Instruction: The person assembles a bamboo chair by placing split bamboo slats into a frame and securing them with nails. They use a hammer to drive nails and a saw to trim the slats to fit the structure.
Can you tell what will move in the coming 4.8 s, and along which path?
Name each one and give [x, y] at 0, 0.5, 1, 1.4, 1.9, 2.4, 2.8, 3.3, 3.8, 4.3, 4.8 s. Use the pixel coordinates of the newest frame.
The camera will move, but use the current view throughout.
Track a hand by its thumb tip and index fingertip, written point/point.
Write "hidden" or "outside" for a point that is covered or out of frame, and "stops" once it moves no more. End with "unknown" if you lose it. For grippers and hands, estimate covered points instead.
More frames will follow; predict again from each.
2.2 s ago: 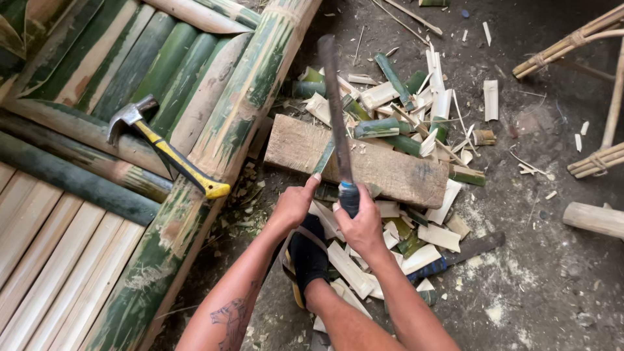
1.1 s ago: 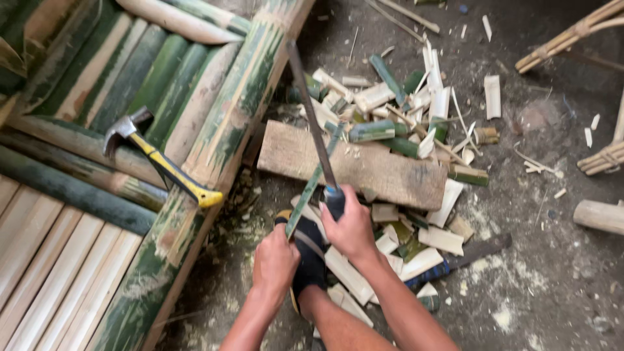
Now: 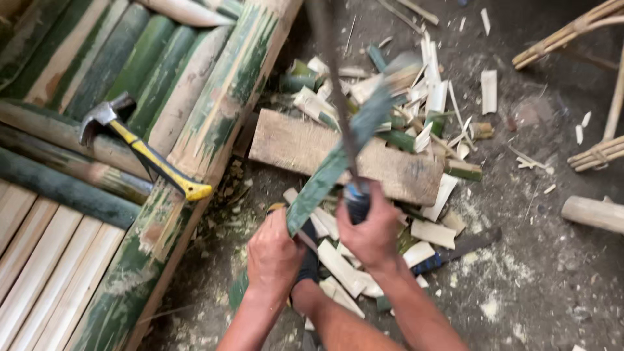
machete with blue-black handle: [343, 117] [341, 115] [337, 112] [330, 136] [294, 176] stops
dark green bamboo slat: [327, 175] [327, 175] [325, 181] [286, 229] [200, 247] [80, 224] [73, 220] [77, 229] stops
yellow and black claw hammer: [143, 149] [143, 149] [143, 149] [143, 149] [143, 149] [143, 149] [143, 149] [66, 216] outside outside outside
left hand: [287, 235]/[284, 224] [285, 229]/[282, 215] [284, 230]/[282, 213] [300, 218]/[299, 232] [211, 252]/[194, 246] [81, 216]/[50, 229] [76, 214]/[43, 225] [52, 286]/[48, 277] outside outside outside
right hand: [345, 202]/[358, 189] [339, 193]/[353, 182] [330, 198]/[344, 188] [327, 195]/[338, 180] [225, 228]/[223, 202] [147, 248]/[126, 227] [178, 210]/[161, 173] [109, 238]/[70, 211] outside outside outside

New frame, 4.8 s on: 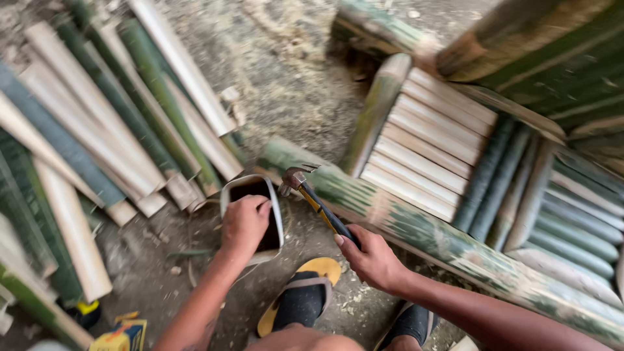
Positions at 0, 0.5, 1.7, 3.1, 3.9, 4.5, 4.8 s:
yellow and black claw hammer: [320, 207] [519, 181] [535, 139] [551, 141] [528, 136] [387, 173] [313, 203]
left hand: [269, 199]/[268, 195] [426, 167]/[419, 165] [495, 107]/[497, 106] [497, 139]/[487, 119] [496, 139]/[488, 117] [303, 171]/[306, 170] [245, 235]/[249, 230]
right hand: [338, 238]/[343, 246] [521, 211]/[511, 211] [537, 159]/[530, 166] [552, 156]/[547, 156] [531, 160]/[525, 172] [403, 197]/[406, 214] [336, 226]/[347, 243]

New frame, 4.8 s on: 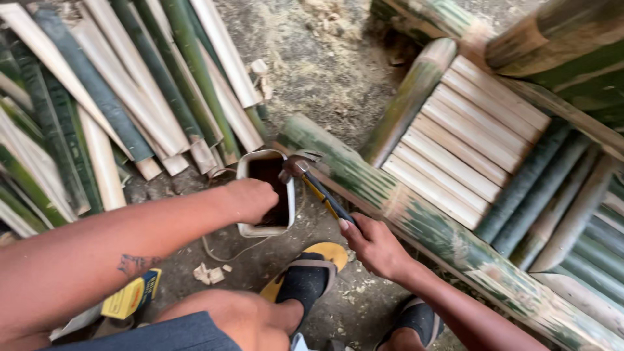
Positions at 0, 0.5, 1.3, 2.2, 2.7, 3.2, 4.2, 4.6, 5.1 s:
yellow and black claw hammer: [323, 193] [317, 193] [374, 204] [538, 284] [545, 274] [558, 279] [574, 264] [602, 267] [620, 265]
left hand: [254, 212]/[259, 208] [280, 208]/[280, 210] [305, 195]/[301, 187] [492, 235]/[490, 233] [494, 235]/[491, 234] [491, 235]/[488, 231] [487, 228]/[482, 226] [483, 229]/[481, 224] [494, 211]/[474, 206]
right hand: [341, 221]/[351, 240] [337, 219]/[349, 237] [385, 239]/[392, 257] [513, 313]/[496, 320] [521, 307]/[513, 312] [530, 312]/[532, 302] [551, 298]/[557, 274] [575, 294]/[587, 267] [586, 308]/[605, 281]

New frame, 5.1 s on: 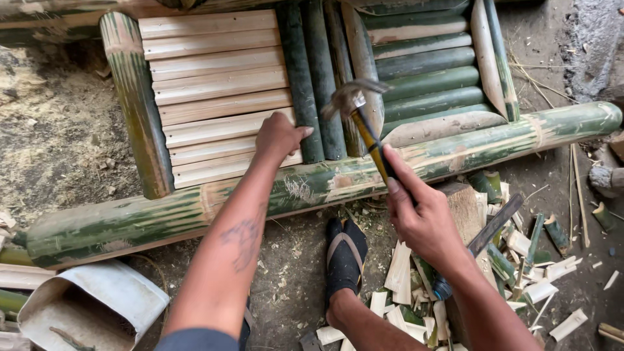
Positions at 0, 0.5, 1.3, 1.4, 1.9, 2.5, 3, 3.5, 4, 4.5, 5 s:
yellow and black claw hammer: [371, 141] [346, 153] [344, 167] [353, 152] [349, 155] [377, 151] [369, 138] stops
long green bamboo slat: hidden hidden hidden hidden hidden hidden hidden outside outside outside [218, 226]
left hand: [310, 134]/[295, 143] [312, 127]/[295, 123] [313, 124]/[291, 113] [312, 124]/[292, 116] [310, 127]/[293, 126] [311, 126]/[293, 134] [221, 158]/[224, 149] outside outside outside [107, 236]/[124, 231]
right hand: [389, 188]/[387, 150] [378, 190]/[371, 155] [371, 200]/[361, 171] [377, 191]/[370, 159] [373, 195]/[360, 160] [390, 185]/[394, 165] [310, 184]/[296, 165] outside outside outside [269, 210]/[249, 175]

